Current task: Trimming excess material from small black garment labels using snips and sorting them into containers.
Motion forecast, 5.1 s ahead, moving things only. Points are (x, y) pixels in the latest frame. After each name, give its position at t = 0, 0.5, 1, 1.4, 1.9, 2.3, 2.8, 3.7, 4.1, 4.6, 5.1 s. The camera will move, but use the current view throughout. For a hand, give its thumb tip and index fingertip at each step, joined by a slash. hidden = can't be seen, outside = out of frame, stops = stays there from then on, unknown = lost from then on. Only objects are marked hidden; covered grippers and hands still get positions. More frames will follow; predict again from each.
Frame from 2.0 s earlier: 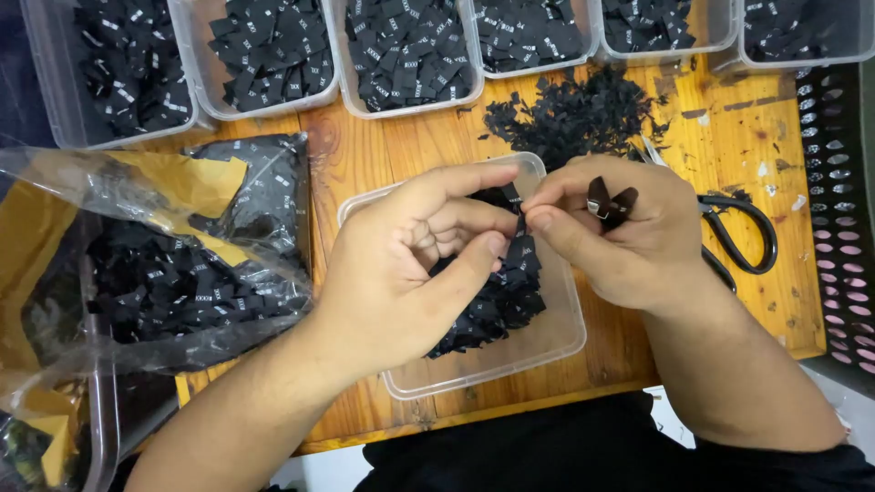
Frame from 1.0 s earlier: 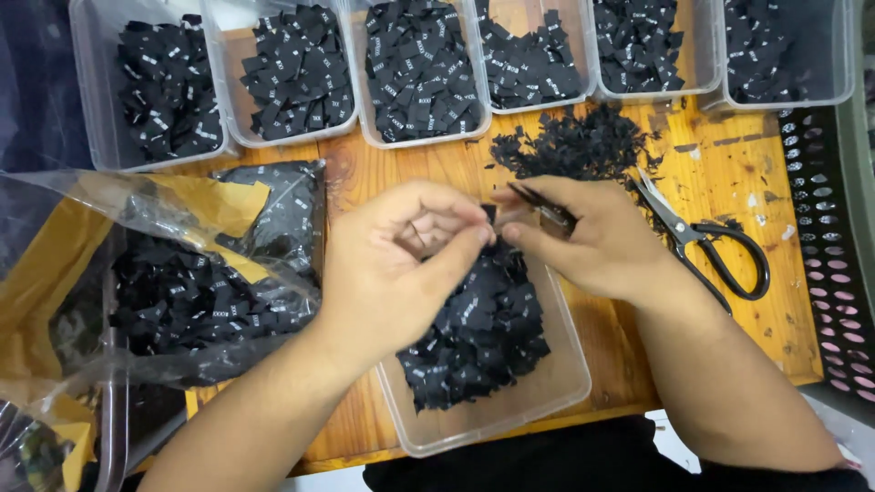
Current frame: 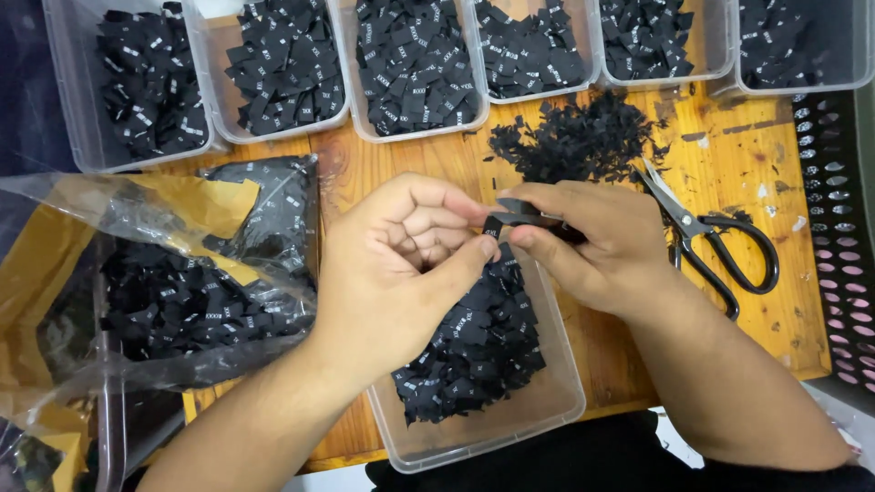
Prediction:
small black thread snips: (539, 220) (535, 228) (535, 225) (549, 217) (539, 235) (536, 239) (535, 236) (561, 195) (574, 208) (580, 224) (569, 248)
small black garment label: (492, 227) (489, 226) (490, 224) (486, 221) (487, 229) (493, 236) (494, 235) (471, 212) (480, 207) (513, 219) (514, 254)
left hand: (493, 241)/(478, 217) (491, 232)/(470, 218) (487, 234)/(474, 222) (487, 229)/(472, 214) (481, 234)/(461, 195) (484, 239)/(467, 196) (484, 238)/(467, 193) (464, 210)/(479, 199) (431, 240)/(492, 184) (462, 286)/(514, 201) (505, 258)/(520, 249)
right hand: (514, 234)/(499, 203) (513, 245)/(501, 212) (516, 241)/(500, 207) (531, 230)/(516, 196) (528, 248)/(500, 233) (525, 255)/(500, 235) (525, 248)/(501, 238) (550, 204)/(528, 179) (536, 210)/(530, 207) (530, 234)/(533, 228) (520, 261)/(531, 264)

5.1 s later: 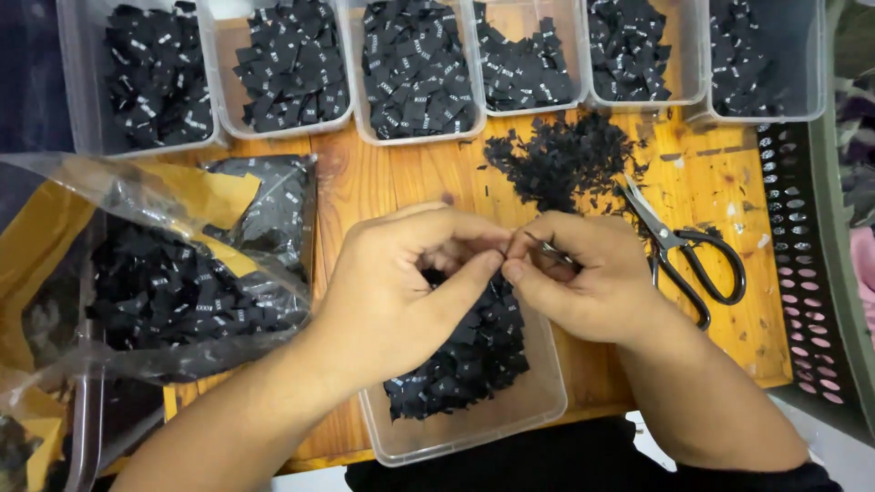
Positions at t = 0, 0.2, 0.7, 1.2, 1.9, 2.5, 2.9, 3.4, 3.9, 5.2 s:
small black thread snips: (554, 253) (565, 235) (564, 230) (541, 231) (525, 241) (524, 241) (521, 235) (518, 225) (520, 231) (528, 219)
small black garment label: (503, 256) (498, 237) (500, 238) (490, 229) (492, 227) (491, 227) (491, 221) (491, 216) (489, 219) (447, 146)
left hand: (496, 256)/(510, 248) (487, 236)/(499, 222) (490, 241)/(503, 226) (484, 236)/(489, 224) (485, 237)/(489, 219) (485, 237)/(487, 225) (483, 232)/(488, 218) (480, 228)/(487, 214) (482, 230)/(486, 215) (441, 155)/(453, 155)
right hand: (508, 264)/(518, 267) (519, 250)/(516, 240) (511, 243)/(517, 248) (558, 237)/(503, 242) (525, 255)/(501, 244) (518, 253)/(493, 255) (516, 246)/(498, 255) (518, 232)/(502, 246) (517, 241)/(504, 248) (491, 255)/(491, 204)

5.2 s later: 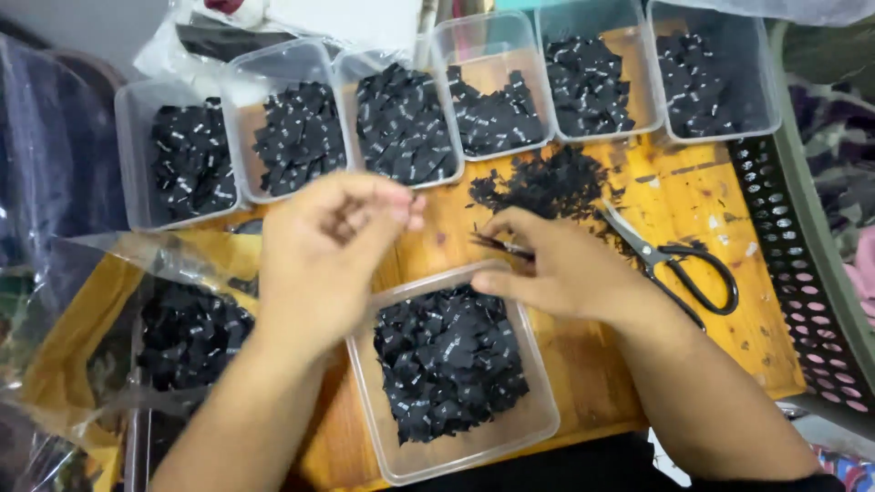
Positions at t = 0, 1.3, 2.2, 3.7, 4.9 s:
small black thread snips: (509, 249) (520, 183) (552, 175) (572, 184) (580, 165)
left hand: (409, 206)/(418, 206) (450, 271)/(456, 262) (374, 263)/(391, 253) (487, 172)/(497, 154) (510, 164)/(521, 154)
right hand: (474, 284)/(478, 238) (526, 188)/(519, 169) (520, 176)/(525, 190) (536, 197)/(531, 172) (539, 180)/(540, 173)

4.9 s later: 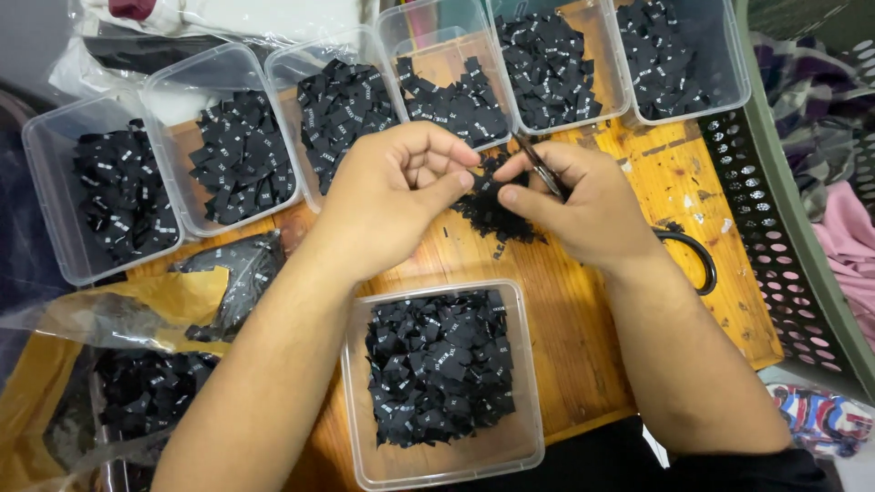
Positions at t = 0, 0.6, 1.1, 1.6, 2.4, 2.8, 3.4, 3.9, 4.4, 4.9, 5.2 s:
small black thread snips: (543, 169) (534, 205) (506, 196) (498, 202) (495, 203) (502, 200) (502, 185) (508, 201) (530, 210) (573, 225) (545, 281)
small black garment label: (477, 171) (479, 208) (469, 192) (477, 192) (478, 192) (476, 193) hidden hidden hidden hidden hidden
left hand: (468, 179)/(478, 168) (469, 212)/(475, 215) (459, 191)/(469, 185) (472, 195)/(473, 190) (473, 196)/(475, 190) (470, 195)/(473, 189) (425, 158)/(463, 119) (471, 199)/(469, 174) (462, 194)/(446, 214) (462, 225)/(439, 246) (470, 253)/(485, 243)
right hand: (502, 189)/(502, 181) (491, 215)/(493, 217) (500, 210)/(490, 213) (495, 220)/(496, 233) (492, 218)/(490, 229) (497, 212)/(500, 231) (498, 196)/(504, 216) (487, 215)/(495, 201) (514, 228)/(521, 206) (534, 249)/(534, 244) (514, 329)/(488, 279)

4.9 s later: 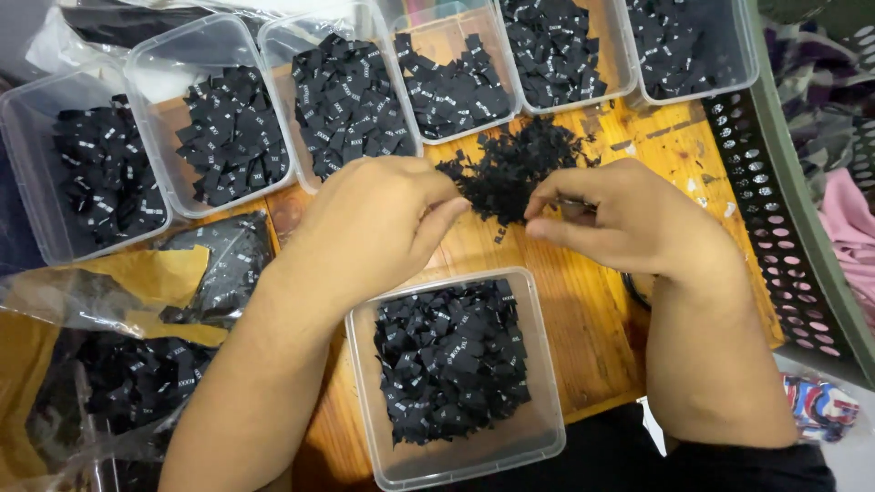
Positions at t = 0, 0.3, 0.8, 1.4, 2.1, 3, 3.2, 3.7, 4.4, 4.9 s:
small black thread snips: (573, 205) (544, 263) (511, 230) (505, 227) (508, 226) (512, 295) (524, 277) (533, 264) (533, 271) (526, 280)
clear plastic tub of black labels: (454, 374) (454, 374) (444, 345) (424, 337) (423, 341) (423, 361) stops
small black garment label: hidden hidden hidden hidden hidden (449, 314) (455, 303) (463, 299) (455, 301) (456, 299)
left hand: (460, 203)/(436, 226) (468, 230)/(484, 220) (383, 293)/(403, 293) (421, 311)/(414, 324) (421, 333)/(428, 315) (430, 327)/(430, 316) (430, 324)/(440, 311) (457, 323)/(443, 302) (448, 305)/(440, 299) (458, 310)/(433, 278)
right hand: (533, 230)/(533, 225) (512, 311)/(485, 261) (472, 236)/(461, 227) (470, 231)/(462, 216) (476, 231)/(465, 224) (471, 309)/(461, 301) (476, 289)/(477, 296) (481, 294)/(477, 294) (482, 299)/(471, 293) (468, 301)/(473, 304)

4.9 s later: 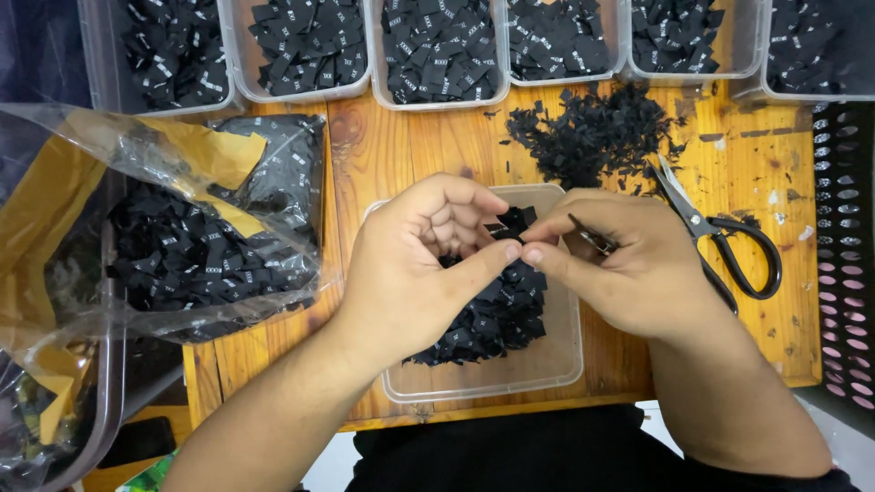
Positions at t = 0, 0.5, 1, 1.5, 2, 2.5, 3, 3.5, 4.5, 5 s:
small black thread snips: (595, 239) (633, 226) (624, 234) (621, 231) (620, 243) (606, 244) (605, 239) (653, 211) (635, 154) (626, 163)
small black garment label: (517, 241) (556, 227) (536, 249) (528, 232) (534, 240) (523, 244) (515, 236) (553, 216) hidden hidden
left hand: (522, 249)/(504, 210) (507, 239)/(508, 230) (505, 253)/(536, 220) (513, 243)/(507, 193) (506, 240)/(490, 191) (514, 248)/(497, 193) (509, 257)/(499, 201) (469, 230)/(484, 196) unknown
right hand: (525, 249)/(528, 253) (572, 235)/(571, 241) (553, 263)/(559, 267) (544, 249)/(550, 246) (545, 254)/(546, 256) (532, 257)/(534, 259) (527, 252)/(527, 223) (564, 215)/(565, 209) (568, 146)/(575, 139) (564, 158)/(570, 147)

